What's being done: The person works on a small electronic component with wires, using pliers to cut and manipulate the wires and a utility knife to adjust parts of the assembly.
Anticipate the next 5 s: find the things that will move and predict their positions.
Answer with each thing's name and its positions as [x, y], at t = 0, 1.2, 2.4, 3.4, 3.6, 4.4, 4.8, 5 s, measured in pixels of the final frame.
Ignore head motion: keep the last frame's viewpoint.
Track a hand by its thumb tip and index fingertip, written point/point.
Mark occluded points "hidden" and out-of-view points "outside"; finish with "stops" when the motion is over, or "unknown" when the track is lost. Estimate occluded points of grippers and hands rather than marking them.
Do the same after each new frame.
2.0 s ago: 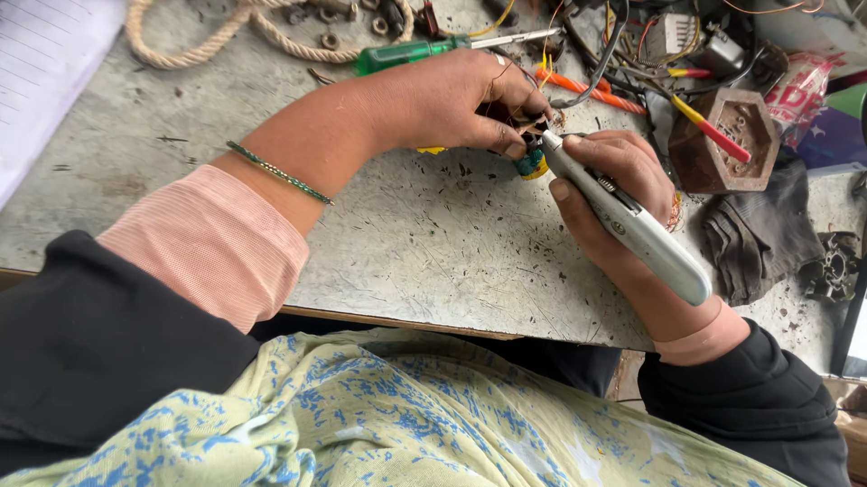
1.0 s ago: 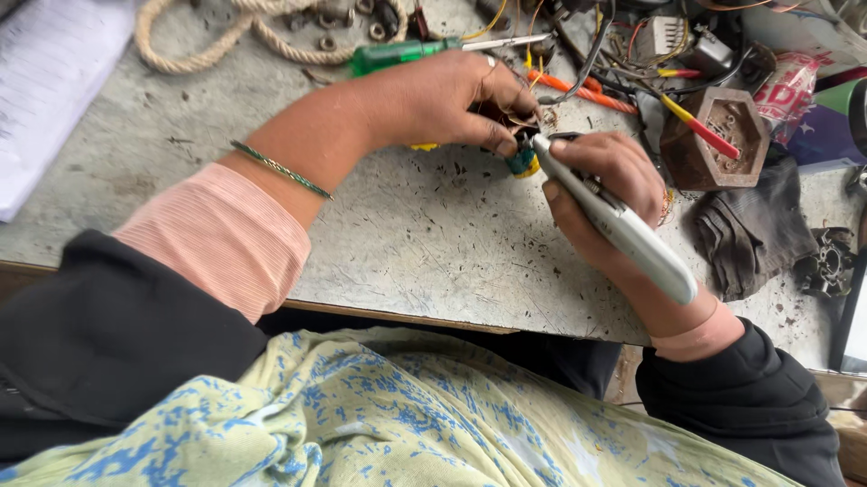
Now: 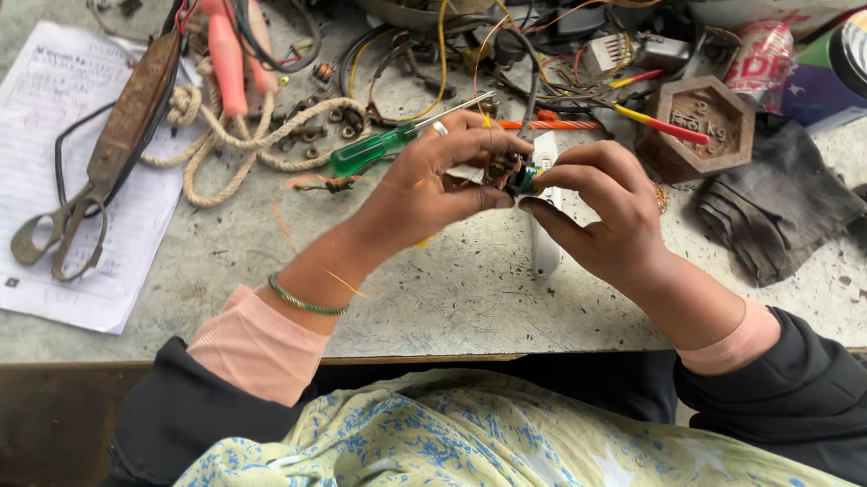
small electronic component with yellow and green taped coil: [516, 177] [535, 179] [526, 181] [519, 183] [524, 181] [527, 171] [526, 177] [532, 170]
left hand: [511, 208]/[528, 152] [526, 217]/[548, 158] [522, 206]/[537, 154] [520, 205]/[533, 153] [523, 207]/[539, 157] [522, 206]/[534, 147] [526, 217]/[540, 162] [525, 215]/[538, 161]
right hand: [530, 201]/[543, 177] [564, 182]/[581, 161] [545, 192]/[547, 170] [538, 198]/[543, 180] [540, 192]/[551, 175] [534, 206]/[561, 176] [533, 201]/[549, 186] [537, 197]/[561, 178]

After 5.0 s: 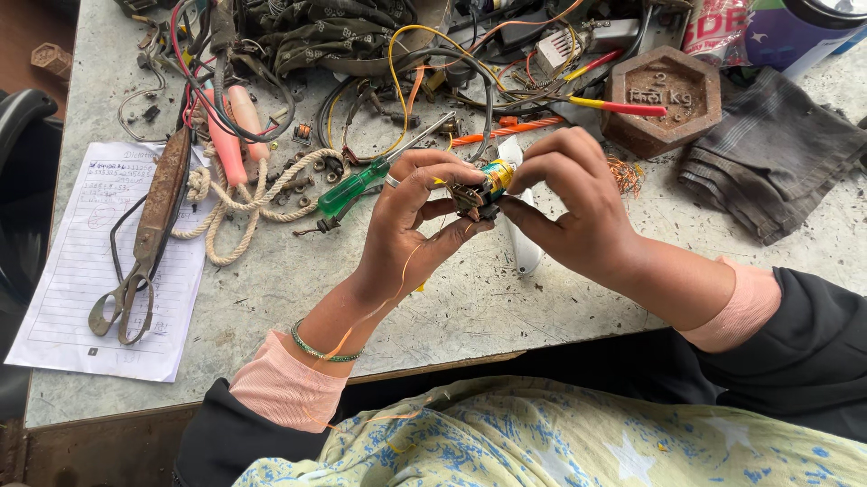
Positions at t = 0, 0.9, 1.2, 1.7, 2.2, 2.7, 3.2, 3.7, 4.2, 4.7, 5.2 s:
small electronic component with yellow and green taped coil: [485, 187] [486, 189] [489, 194] [478, 180] [487, 187] [492, 197] [455, 163] [486, 186] [453, 192] [440, 209] [433, 218]
silver utility knife: [520, 208] [520, 208] [520, 208] [520, 208] [520, 208] [520, 208] [520, 208] [520, 208] [517, 206] [537, 205] [609, 96]
left hand: [486, 229]/[478, 180] [494, 229]/[477, 182] [503, 235]/[489, 188] [490, 223]/[461, 173] [495, 228]/[474, 192] [499, 235]/[484, 199] [477, 209]/[437, 166] [497, 233]/[459, 185] [447, 203]/[449, 163] [431, 219]/[445, 179] [436, 230]/[441, 187]
right hand: [506, 208]/[516, 187] [511, 196]/[517, 179] [519, 198]/[521, 180] [512, 203]/[519, 183] [513, 198]/[516, 178] [513, 216]/[517, 184] [505, 220]/[503, 194] [506, 203]/[511, 179] [487, 225]/[510, 146] [538, 198]/[505, 151] [638, 169]/[631, 112]

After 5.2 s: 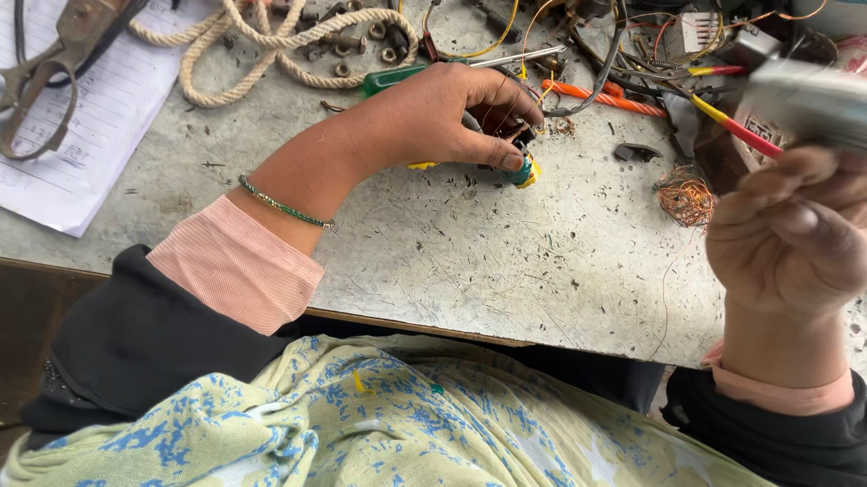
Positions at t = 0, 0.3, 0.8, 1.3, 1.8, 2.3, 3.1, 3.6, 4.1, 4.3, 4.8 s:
small electronic component with yellow and green taped coil: [516, 156] [523, 158] [555, 151] [577, 147] [586, 151] [582, 154] [581, 153] [586, 113] [606, 123] [585, 74] [610, 121]
silver utility knife: [813, 106] [742, 186] [687, 161] [711, 192] [722, 169] [726, 182] [730, 202] [622, 199] [593, 165] stops
left hand: [521, 172]/[537, 121] [518, 175]/[544, 126] [539, 183]/[556, 128] [562, 178]/[574, 124] [568, 181]/[576, 124] [562, 185]/[578, 126] [563, 185]/[575, 128] [579, 154]/[573, 87] [600, 167]/[591, 99] [578, 102]/[561, 57] [591, 165]/[604, 97]
right hand: [790, 200]/[829, 136] [683, 190]/[699, 177] [628, 159]/[626, 129] [624, 171]/[643, 128] [643, 150]/[643, 128] [649, 161]/[651, 137] [633, 175]/[633, 148] [651, 162]/[632, 126] [616, 167]/[624, 147] [607, 176]/[613, 158] [614, 156]/[624, 122]

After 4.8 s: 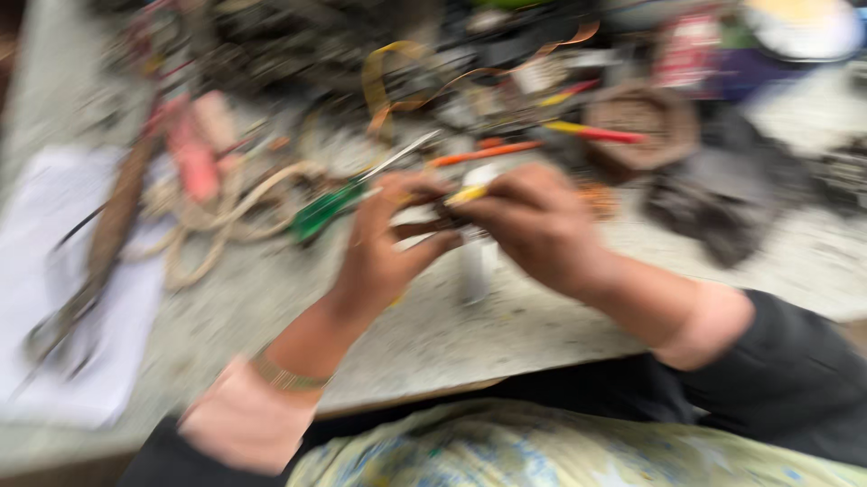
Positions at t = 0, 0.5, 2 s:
small electronic component with yellow and green taped coil: [458, 203] [464, 204] [455, 146]
left hand: [461, 238]/[443, 190] [467, 232]/[458, 190] [467, 186]/[436, 143]
right hand: [481, 224]/[462, 202] [490, 224]/[475, 203] [483, 133]/[470, 138]

